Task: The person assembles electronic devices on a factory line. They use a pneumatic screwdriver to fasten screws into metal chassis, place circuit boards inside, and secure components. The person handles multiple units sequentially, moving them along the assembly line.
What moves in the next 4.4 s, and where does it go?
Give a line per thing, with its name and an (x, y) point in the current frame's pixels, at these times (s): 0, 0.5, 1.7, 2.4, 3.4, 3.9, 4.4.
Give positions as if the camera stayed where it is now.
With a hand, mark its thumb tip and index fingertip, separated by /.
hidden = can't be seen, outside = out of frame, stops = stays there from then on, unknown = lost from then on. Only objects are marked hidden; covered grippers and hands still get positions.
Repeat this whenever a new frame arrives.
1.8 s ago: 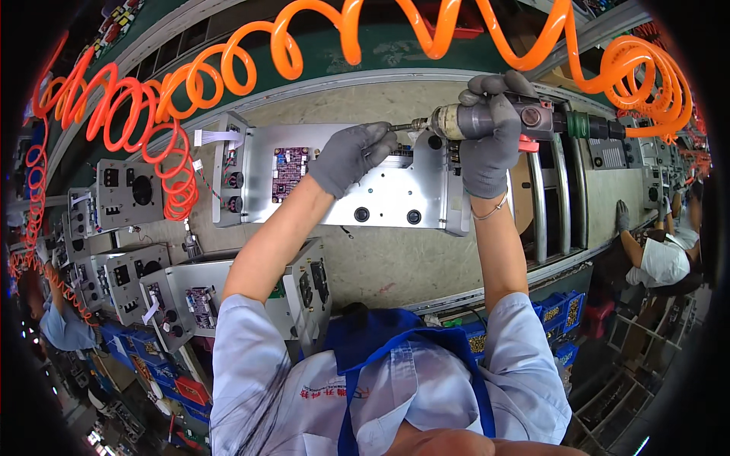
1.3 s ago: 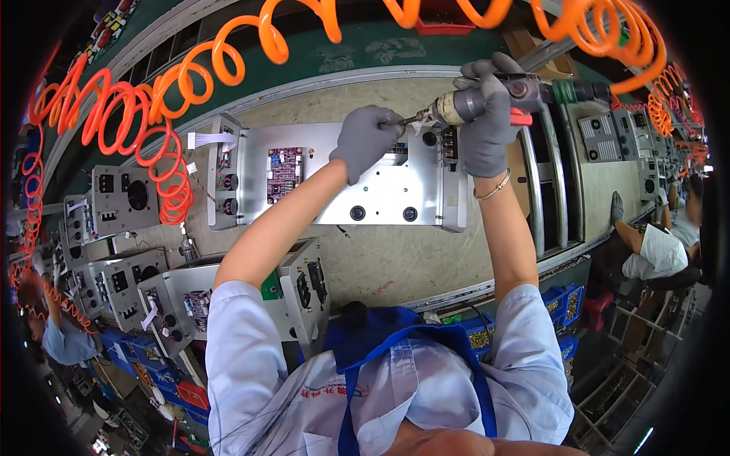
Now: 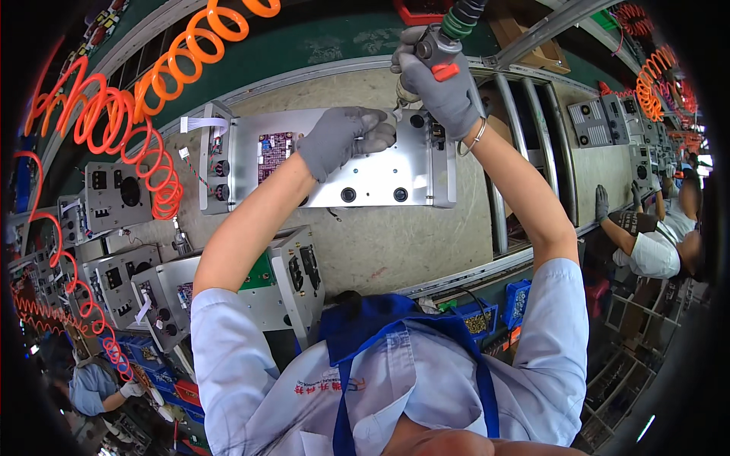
gray pneumatic screwdriver: (431, 55) (422, 55) (466, 104) (448, 105) (432, 85) (404, 58) (378, 43)
left hand: (375, 117)/(384, 119) (370, 125)/(379, 128) (385, 147)/(388, 143) (370, 138)/(380, 131) (335, 129)/(348, 127) (312, 106)/(326, 111) (334, 111)/(329, 105)
right hand: (401, 60)/(403, 43) (393, 62)/(393, 48) (457, 88)/(464, 64) (423, 101)/(428, 77) (407, 91)/(407, 65) (387, 36)/(396, 8) (359, 31)/(366, 15)

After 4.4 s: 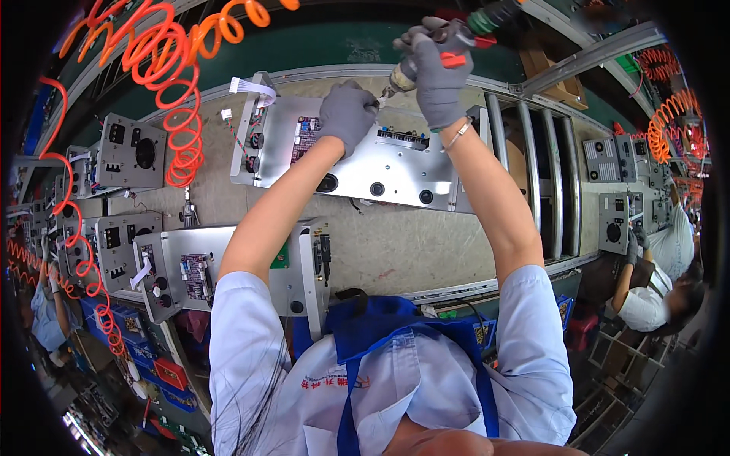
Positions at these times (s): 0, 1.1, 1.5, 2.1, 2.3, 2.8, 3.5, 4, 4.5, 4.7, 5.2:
gray pneumatic screwdriver: (433, 51) (402, 53) (413, 37) (533, 334) (563, 359) (552, 376) (523, 203) (466, 132) (472, 117) (473, 114) (442, 102)
left hand: (372, 108)/(368, 101) (359, 146)/(357, 133) (384, 329)/(393, 315) (451, 366)/(455, 366) (448, 361)/(447, 356) (446, 367)/(455, 364) (320, 163)/(339, 152) (350, 115)/(363, 128) (358, 114)/(374, 130) (370, 123)/(380, 129) (372, 147)/(374, 140)
right hand: (420, 36)/(428, 24) (376, 54)/(380, 39) (390, 32)/(398, 15) (536, 345)/(547, 322) (546, 357)/(556, 332) (541, 362)/(556, 330) (525, 195)/(548, 135) (474, 117)/(499, 79) (485, 99)/(497, 76) (480, 95)/(493, 76) (422, 91)/(430, 70)

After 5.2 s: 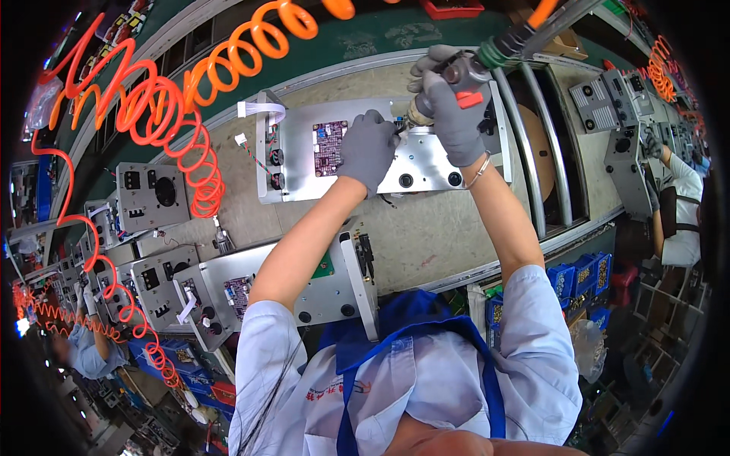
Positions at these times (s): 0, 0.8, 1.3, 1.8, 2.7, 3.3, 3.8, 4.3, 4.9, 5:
gray pneumatic screwdriver: (451, 84) (409, 87) (415, 78) (408, 81) outside outside stops
silver metal chassis: (382, 150) (382, 150) (382, 150) (382, 150) (382, 150) (379, 135) (415, 133) (402, 97) (402, 119) (410, 95)
left hand: (391, 139)/(392, 132) (369, 161)/(372, 161) (356, 189)/(365, 187) (329, 159)/(373, 168) outside (294, 81)/(299, 88) (346, 122)/(340, 124) (338, 108)/(331, 112) (345, 111)/(335, 113) (354, 97)/(345, 101)
right hand: (429, 77)/(432, 54) (376, 90)/(379, 69) (376, 75)/(379, 59) (370, 86)/(369, 63) (475, 194)/(483, 164) (461, 189)/(464, 196) (540, 140)/(550, 150) (556, 89)/(572, 101) (545, 142)/(558, 155) (556, 114)/(565, 127)

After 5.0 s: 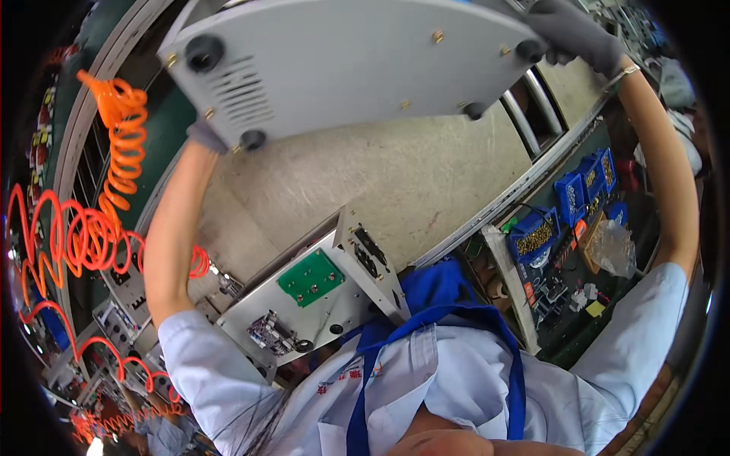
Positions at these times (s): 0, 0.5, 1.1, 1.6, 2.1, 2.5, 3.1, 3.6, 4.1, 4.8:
silver metal chassis: (348, 63) (408, 142) (401, 97) (349, 130) (357, 134) stops
green circuit board: hidden hidden hidden hidden hidden (583, 284) (519, 243) (397, 71) (397, 85) (390, 94)
left hand: (290, 88)/(284, 96) (334, 137)/(328, 144) (258, 53)/(273, 68) (246, 105)/(253, 111) (147, 136)/(168, 104) (557, 267)/(566, 228) (495, 273)/(526, 278) (400, 118)/(364, 63) (399, 127)/(365, 73) (401, 127)/(392, 50)
right hand: (521, 29)/(535, 41) (537, 181)/(544, 182) (472, 155)/(485, 151) (440, 155)/(452, 142) (546, 282)/(565, 271) (590, 297)/(589, 279) (495, 212)/(476, 206) (468, 188)/(432, 201) (490, 228)/(461, 234) (569, 258)/(571, 254)

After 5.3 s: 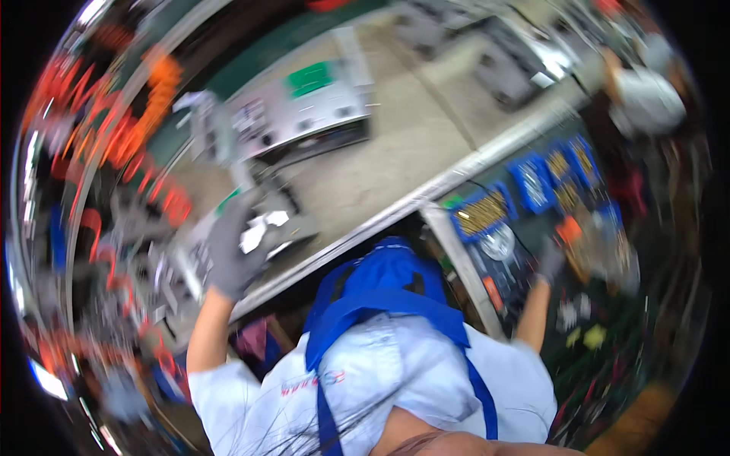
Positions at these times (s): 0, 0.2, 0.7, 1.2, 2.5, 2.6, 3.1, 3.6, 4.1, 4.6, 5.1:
orange and black electric screwdriver: (562, 242) (593, 262) (615, 283) (627, 277) (406, 26) (413, 25) (417, 20) outside outside outside outside
left hand: (275, 232)/(258, 197) (309, 274)/(299, 241) (440, 252)/(453, 240) (483, 228)/(479, 225) (269, 140)/(281, 130) (270, 136)/(283, 128) (265, 123)/(280, 119) (275, 58)/(300, 66) (320, 97)/(314, 77) stops
right hand: (549, 236)/(551, 233) (584, 245)/(572, 236) (630, 298)/(630, 243) (640, 292)/(653, 253) (426, 22)/outside (432, 20)/outside (433, 5)/outside outside outside outside outside

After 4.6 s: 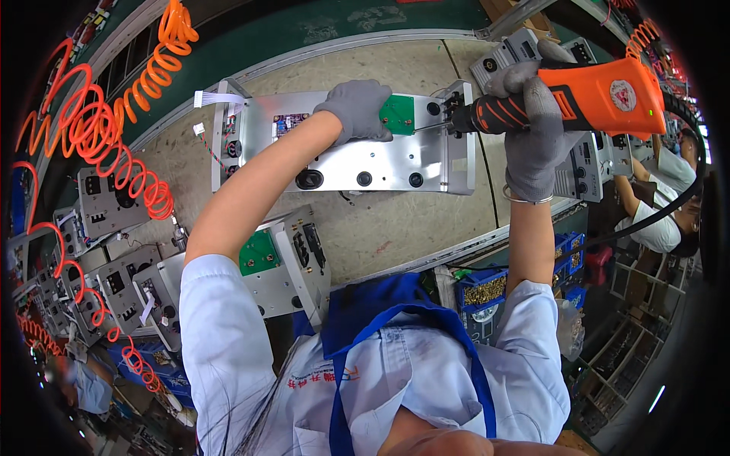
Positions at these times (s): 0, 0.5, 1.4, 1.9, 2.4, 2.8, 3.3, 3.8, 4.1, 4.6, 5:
orange and black electric screwdriver: (559, 105) (543, 77) (599, 182) (593, 159) (608, 149) (554, 59) (536, 45) (505, 9) (563, 40) (606, 189) (588, 194)
left hand: (386, 136)/(383, 101) (388, 137)/(386, 102) (319, 91)/(342, 103) (315, 82)/(337, 94) (343, 76)/(362, 92) (362, 124)/(353, 123) (358, 125)/(352, 125) (336, 103)/(349, 97) (311, 122)/(330, 129) (286, 150)/(310, 142) (286, 149)/(312, 143)
right hand: (532, 86)/(540, 46) (505, 65)/(511, 29) (632, 211)/(669, 121) (636, 202)/(660, 113) (642, 168)/(644, 94) (527, 40)/(528, 32) (503, 34)/(505, 8) outside (515, 7)/(496, 4) (638, 242)/(629, 180) (634, 232)/(622, 146)

